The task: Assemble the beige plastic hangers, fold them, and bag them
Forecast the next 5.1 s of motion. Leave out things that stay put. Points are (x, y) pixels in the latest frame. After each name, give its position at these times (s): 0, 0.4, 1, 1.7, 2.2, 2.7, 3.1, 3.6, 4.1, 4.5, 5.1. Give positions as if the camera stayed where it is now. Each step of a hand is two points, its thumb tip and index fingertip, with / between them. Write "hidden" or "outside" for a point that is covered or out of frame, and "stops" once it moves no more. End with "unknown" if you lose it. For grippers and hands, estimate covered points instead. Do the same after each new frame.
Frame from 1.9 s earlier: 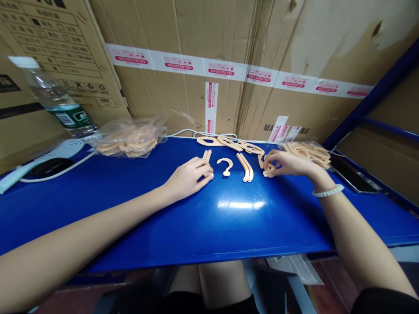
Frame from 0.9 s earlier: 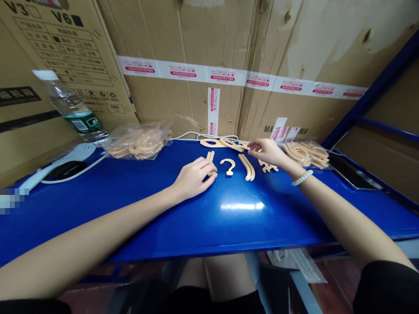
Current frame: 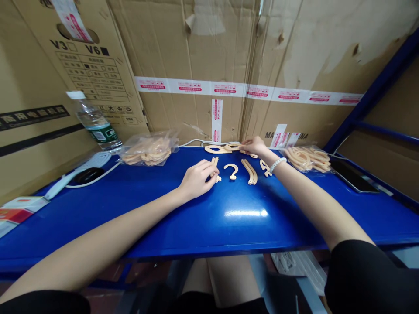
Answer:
beige folding plastic hanger: (234, 147) (244, 165) (235, 176) (229, 178) (230, 188) (224, 198) (222, 202) (217, 195) (217, 192) (221, 192) (221, 188)
short beige hanger end piece: hidden hidden hidden (248, 150) (256, 167) (255, 175) (256, 187) (274, 152) (273, 164) (273, 166) (268, 167)
left hand: (215, 173)/(219, 176) (217, 165)/(219, 159) (228, 178)/(226, 177) (212, 166)/(211, 171) (233, 185)/(228, 190) (233, 187)/(235, 194) (233, 188)/(229, 200) (234, 179)/(232, 191) (228, 179)/(230, 180) (226, 179)/(231, 178) (220, 163)/(231, 172)
right hand: (238, 149)/(241, 146) (255, 154)/(253, 149) (242, 179)/(245, 178) (247, 168)/(252, 168) (241, 179)/(244, 177) (238, 185)/(237, 187) (244, 185)/(238, 193) (260, 158)/(256, 162) (272, 164)/(268, 161) (271, 161)/(268, 156) (232, 203)/(228, 207)

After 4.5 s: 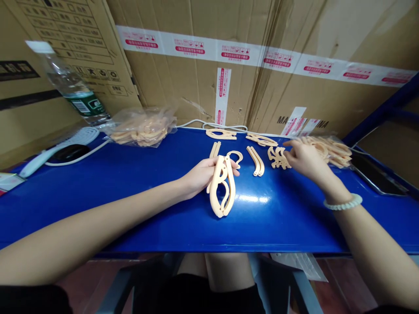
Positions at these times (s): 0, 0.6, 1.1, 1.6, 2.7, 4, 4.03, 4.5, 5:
beige folding plastic hanger: (222, 186) (223, 182) (227, 174) (224, 174) (221, 171) (226, 169) (226, 169) (222, 168) (230, 168)
long curved beige hanger arm: hidden (234, 171) (257, 172) (258, 173) (266, 163) (256, 153) stops
left hand: (229, 169)/(236, 169) (223, 150)/(235, 161) (234, 161)/(231, 175) (229, 159)/(224, 175) (222, 159)/(223, 174) (231, 167)/(231, 170) (231, 167)/(232, 170) (227, 160)/(228, 163) (229, 167)/(236, 164)
right hand: (284, 151)/(280, 145) (234, 198)/(230, 202) (240, 184)/(243, 190) (239, 186)/(242, 193) (270, 169)/(262, 173) (240, 185)/(230, 180) (240, 184)/(231, 181) (240, 186)/(235, 180) (251, 174)/(242, 158)

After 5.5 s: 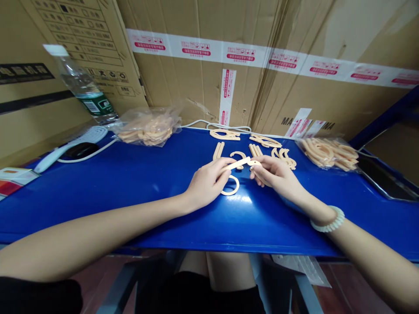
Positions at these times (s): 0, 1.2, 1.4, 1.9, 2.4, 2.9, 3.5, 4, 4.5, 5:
beige folding plastic hanger: (233, 171) (227, 183) (227, 184) (224, 187) (221, 178) (221, 172) (220, 165) (220, 157) (225, 162) (215, 159)
short beige hanger end piece: (257, 170) (262, 195) (261, 195) (252, 189) (280, 164) (281, 158) stops
beige plastic hanger hook: hidden hidden hidden hidden hidden hidden hidden (245, 158) (249, 163) (246, 173)
left hand: (229, 170)/(237, 164) (236, 176)/(224, 179) (236, 177)/(226, 179) (237, 176)/(227, 179) (229, 164)/(231, 169) (223, 157)/(224, 158) (220, 150)/(222, 150) (216, 145)/(211, 128) (234, 173)/(233, 172) (229, 170)/(228, 177)
right hand: (252, 166)/(249, 166) (244, 177)/(252, 193) (243, 179)/(249, 191) (243, 186)/(244, 194) (275, 148)/(273, 159) (281, 157)/(273, 159) (260, 163)/(250, 157) (234, 176)/(235, 171) (234, 180)/(239, 176) (234, 183)/(237, 178)

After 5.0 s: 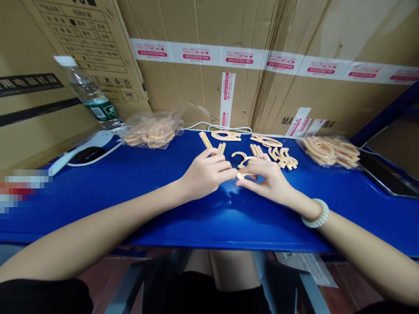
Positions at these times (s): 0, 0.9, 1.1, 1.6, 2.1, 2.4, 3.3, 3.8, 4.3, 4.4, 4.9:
beige plastic hanger hook: (247, 172) (240, 159) (241, 159) (240, 159) (240, 159) (240, 159) (241, 157) (242, 152) stops
left hand: (231, 170)/(230, 176) (218, 170)/(224, 166) (222, 171)/(225, 167) (226, 169)/(223, 172) (226, 167)/(219, 172) (225, 168)/(220, 172) (243, 181)/(245, 172) (238, 145)/(237, 146) (223, 138)/(225, 132) (226, 139)/(228, 132) (227, 140)/(227, 134)
right hand: (236, 182)/(239, 177) (240, 169)/(237, 165) (248, 161)/(244, 157) (285, 165)/(278, 153) (285, 171)/(273, 160) (288, 171)/(278, 163) (279, 152)/(269, 148) (281, 152)/(272, 149) (279, 153)/(271, 152) (279, 153)/(270, 153) (270, 162)/(261, 157)

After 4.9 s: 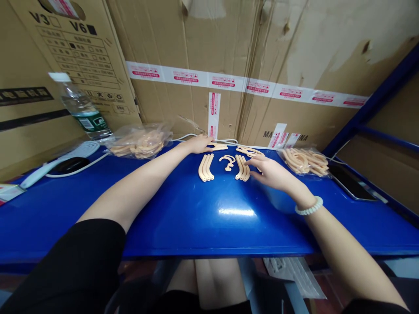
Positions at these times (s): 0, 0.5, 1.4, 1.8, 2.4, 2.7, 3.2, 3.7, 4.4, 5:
beige folding plastic hanger: (214, 147) (212, 144) (225, 180) (221, 169) (222, 177) (214, 195) (207, 207) (205, 210) (208, 194) (210, 189)
short beige hanger end piece: hidden hidden hidden hidden (248, 152) (243, 170) (242, 181) (250, 191) (272, 167) (270, 167)
left hand: (214, 150)/(214, 145) (210, 150)/(208, 144) (219, 183)/(217, 180) (209, 167)/(207, 164) (218, 177)/(217, 179) (223, 185)/(220, 184) (220, 190)/(217, 201) (222, 190)/(219, 202) (218, 176)/(221, 174) (214, 175)/(217, 170)
right hand: (250, 170)/(243, 166) (244, 178)/(237, 175) (228, 180)/(235, 185) (241, 164)/(246, 165) (232, 173)/(237, 171) (226, 184)/(227, 181) (227, 188)/(223, 192) (231, 185)/(227, 193) (269, 173)/(267, 163) (251, 169)/(247, 165)

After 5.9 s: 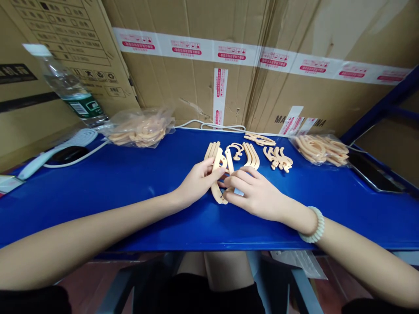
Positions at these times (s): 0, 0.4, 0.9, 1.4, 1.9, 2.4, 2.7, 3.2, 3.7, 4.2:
beige folding plastic hanger: (221, 176) (224, 172) (213, 166) (216, 169) (216, 167) (224, 164) (227, 167) (225, 171) (223, 182) (214, 191)
long curved beige hanger arm: (230, 169) (256, 167) (272, 156) (261, 157) (261, 157) (257, 153) stops
left hand: (231, 168)/(228, 164) (222, 159)/(220, 168) (213, 156)/(215, 166) (217, 159)/(217, 170) (218, 164)/(219, 166) (226, 163)/(226, 166) (228, 166)/(230, 170) (222, 168)/(229, 161) (226, 177)/(224, 181) (228, 174)/(223, 182)
right hand: (229, 192)/(227, 195) (237, 182)/(237, 183) (250, 167)/(245, 175) (266, 163)/(260, 168) (270, 163)/(260, 164) (251, 171)/(232, 160) (244, 178)/(230, 159) (244, 163)/(244, 166) (233, 175)/(233, 187) (232, 180)/(244, 194)

